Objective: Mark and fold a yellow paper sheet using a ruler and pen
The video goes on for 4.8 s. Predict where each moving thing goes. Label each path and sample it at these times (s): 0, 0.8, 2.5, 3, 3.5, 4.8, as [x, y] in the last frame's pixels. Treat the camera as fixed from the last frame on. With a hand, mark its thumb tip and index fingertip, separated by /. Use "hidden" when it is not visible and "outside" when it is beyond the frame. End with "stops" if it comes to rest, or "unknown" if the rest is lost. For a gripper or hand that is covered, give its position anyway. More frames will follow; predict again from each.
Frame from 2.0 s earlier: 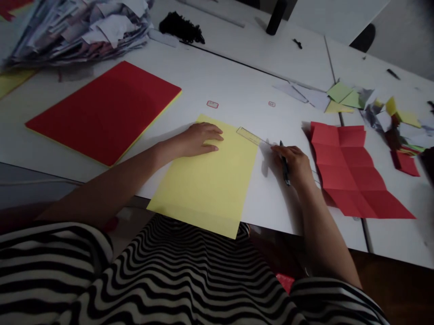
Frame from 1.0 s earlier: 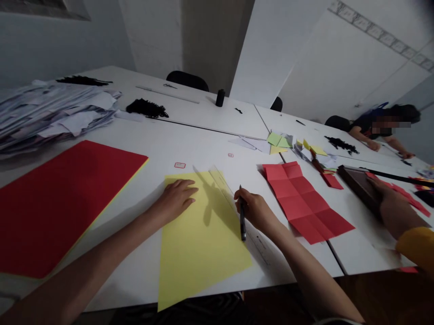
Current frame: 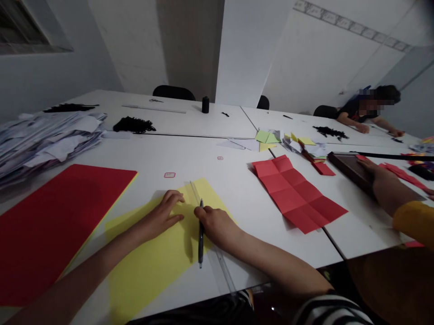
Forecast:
yellow paper sheet: [166, 244] [173, 236] [173, 230] stops
clear plastic ruler: [212, 233] [205, 224] [207, 228] [207, 227] hidden [212, 231]
black pen: [201, 235] [236, 182] stops
left hand: [181, 213]/[185, 204] [197, 201]/[200, 195] [201, 200]/[202, 195] [201, 199]/[202, 194] unknown

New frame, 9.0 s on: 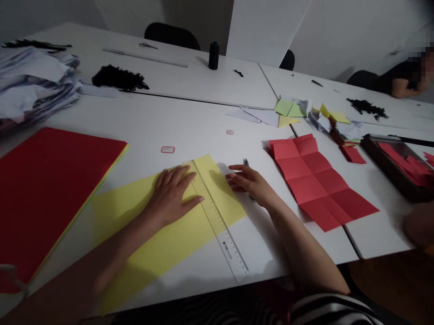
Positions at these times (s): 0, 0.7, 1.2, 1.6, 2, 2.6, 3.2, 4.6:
yellow paper sheet: [168, 228] [168, 228] [168, 228] [168, 228] [168, 228] [165, 227] [166, 228] [157, 232]
clear plastic ruler: [216, 218] [215, 216] [215, 216] [215, 217] [215, 217] [215, 217] [216, 219] [223, 241]
right hand: [231, 175]/[228, 169] [231, 175]/[228, 169] [231, 175]/[228, 169] [230, 176]/[227, 170] [231, 175]/[227, 169] [226, 189]/[216, 183] [220, 198]/[209, 180] [235, 227]/[220, 219]

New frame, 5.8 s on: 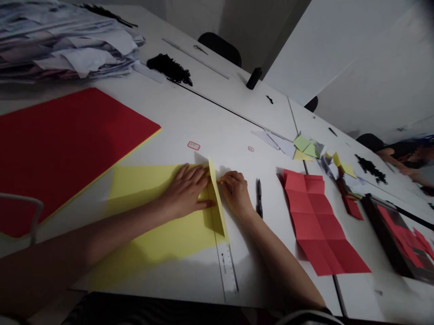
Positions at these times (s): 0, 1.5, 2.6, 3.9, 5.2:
yellow paper sheet: [164, 222] [163, 224] [161, 224] [162, 222] [187, 208]
clear plastic ruler: [220, 237] [218, 238] [220, 240] [222, 248] [196, 221]
left hand: [214, 202]/[211, 180] [208, 201]/[207, 184] [207, 201]/[209, 183] [206, 200]/[211, 179] [194, 192]/[198, 173]
right hand: [224, 182]/[217, 183] [218, 177]/[213, 168] [226, 196]/[218, 188] [247, 257]/[232, 251] [243, 189]/[241, 181]

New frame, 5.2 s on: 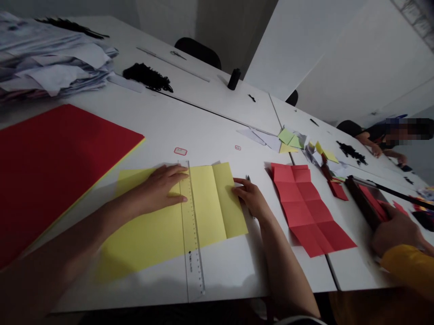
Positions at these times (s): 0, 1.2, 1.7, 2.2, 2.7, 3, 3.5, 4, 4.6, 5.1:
left hand: [185, 198]/[188, 179] [187, 206]/[188, 183] stops

